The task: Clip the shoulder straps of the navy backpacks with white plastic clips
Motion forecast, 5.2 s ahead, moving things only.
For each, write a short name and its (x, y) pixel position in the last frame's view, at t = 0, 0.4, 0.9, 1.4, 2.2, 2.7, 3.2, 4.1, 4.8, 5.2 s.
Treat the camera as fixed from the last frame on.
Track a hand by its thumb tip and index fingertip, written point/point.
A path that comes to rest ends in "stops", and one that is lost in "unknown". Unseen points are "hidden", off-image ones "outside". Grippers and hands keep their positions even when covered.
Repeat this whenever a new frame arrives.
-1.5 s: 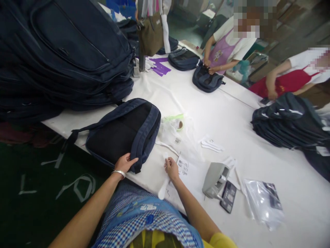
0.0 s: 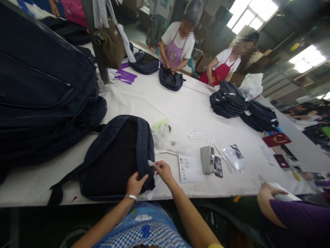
navy backpack with black back panel: (119, 158) (120, 159) (122, 163) (123, 161) (124, 163) (123, 161) (124, 160) stops
white plastic clip: (152, 164) (151, 164) hidden hidden (140, 183) stops
left hand: (148, 174)/(146, 170) (148, 178)/(145, 173) (147, 179)/(139, 172) (144, 181)/(129, 178) (147, 183)/(144, 185) (144, 180)/(141, 181) (143, 179)/(140, 181) (142, 184)/(140, 180) (143, 185)/(140, 179) (140, 182)/(138, 180)
right hand: (154, 165)/(153, 165) (149, 167)/(146, 166) (151, 180)/(147, 179) (148, 178)/(144, 179) (150, 177)/(145, 178) (151, 177)/(150, 173) (150, 179)/(146, 180) (142, 179)/(141, 179) stops

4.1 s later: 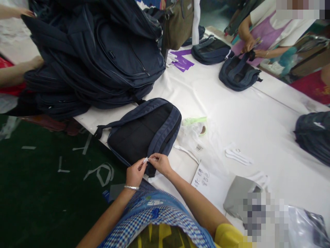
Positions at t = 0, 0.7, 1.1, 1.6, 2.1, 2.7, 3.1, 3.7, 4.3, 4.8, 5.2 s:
white plastic clip: (146, 160) (147, 158) (146, 159) (144, 158) (146, 159) (147, 160) (148, 160) (149, 159) (149, 160) (148, 159) (159, 152)
left hand: (147, 163)/(148, 159) (148, 164)/(148, 158) (147, 160)/(147, 158) (145, 160)/(143, 158) (145, 162)/(145, 159) (146, 159)/(146, 159) (147, 160)/(146, 161) (145, 159)/(145, 160) (152, 160)/(149, 155) (151, 158)/(150, 155) (160, 151)/(159, 148)
right hand: (150, 159)/(149, 159) (149, 160)/(149, 160) (150, 159)/(148, 159) (148, 158)/(148, 158) (148, 158)/(148, 159) (151, 158)/(149, 157) (151, 160)/(150, 162) (153, 159)/(152, 161) (154, 161)/(155, 158) (154, 160)/(155, 156) (163, 175)/(161, 170)

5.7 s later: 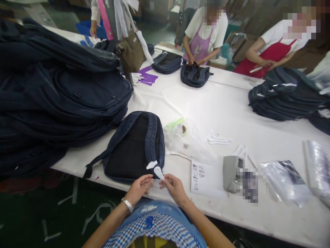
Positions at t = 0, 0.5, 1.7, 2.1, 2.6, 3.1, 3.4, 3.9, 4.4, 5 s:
navy backpack with black back panel: (135, 147) (135, 147) (135, 147) (135, 147) (135, 147) (135, 147) (135, 147) (135, 147) (135, 147) (112, 145)
bunch of white plastic clips: (160, 175) (123, 174) (106, 175) (124, 172) (135, 168) (151, 165) (164, 165) (188, 157) (165, 159) (164, 160)
left hand: (152, 180)/(152, 177) (124, 167)/(129, 160) (119, 159)/(125, 157) (132, 154)/(136, 153) (149, 167)/(148, 159) (160, 163)/(155, 159) (170, 165)/(166, 160) (179, 155)/(175, 146) (88, 161)/(91, 156) (52, 125)/(68, 127)
right hand: (163, 179)/(161, 180) (128, 170)/(129, 172) (115, 173)/(120, 171) (140, 172)/(137, 166) (143, 174)/(141, 167) (160, 170)/(156, 167) (171, 169)/(164, 166) (199, 166)/(193, 168) (164, 161)/(168, 158) (74, 148)/(80, 144)

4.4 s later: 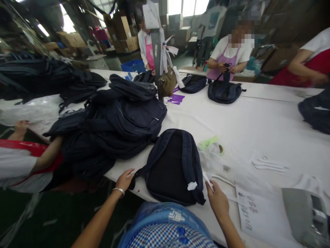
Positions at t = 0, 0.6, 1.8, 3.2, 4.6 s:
navy backpack with black back panel: (173, 167) (160, 161) (166, 164) (167, 166) (170, 164)
left hand: (135, 174)/(136, 169) (126, 143)/(133, 144) (148, 128)/(153, 123) (142, 144)/(148, 142) (145, 172)/(146, 171)
right hand: (207, 183)/(209, 180) (137, 163)/(138, 158) (147, 153)/(148, 151) (145, 164)/(145, 164) (148, 168)/(153, 161)

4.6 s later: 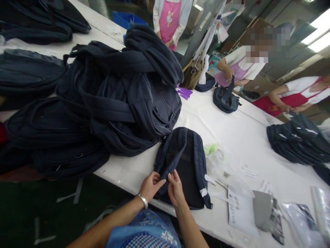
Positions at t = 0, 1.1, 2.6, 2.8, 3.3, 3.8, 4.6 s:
navy backpack with black back panel: (181, 167) (182, 166) (185, 166) (185, 166) (186, 168) (186, 170) (203, 177)
left hand: (165, 180)/(162, 177) (159, 174)/(158, 161) (165, 168)/(164, 165) (165, 168)/(164, 164) (160, 169)/(161, 167) (155, 167)/(154, 160) (177, 140)/(175, 136)
right hand: (169, 175)/(171, 166) (164, 172)/(164, 165) (167, 168)/(170, 163) (161, 176)/(166, 167) (162, 184)/(163, 181) (159, 185)/(157, 184) (171, 172)/(168, 161)

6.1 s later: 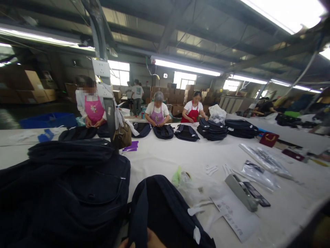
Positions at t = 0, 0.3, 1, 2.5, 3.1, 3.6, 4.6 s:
navy backpack with black back panel: (166, 215) (164, 228) (166, 234) (150, 244) (155, 239) (161, 234) (165, 235)
right hand: (135, 247)/(135, 232) outside/(131, 237) (141, 239)/(135, 244) (157, 243)/outside outside outside outside

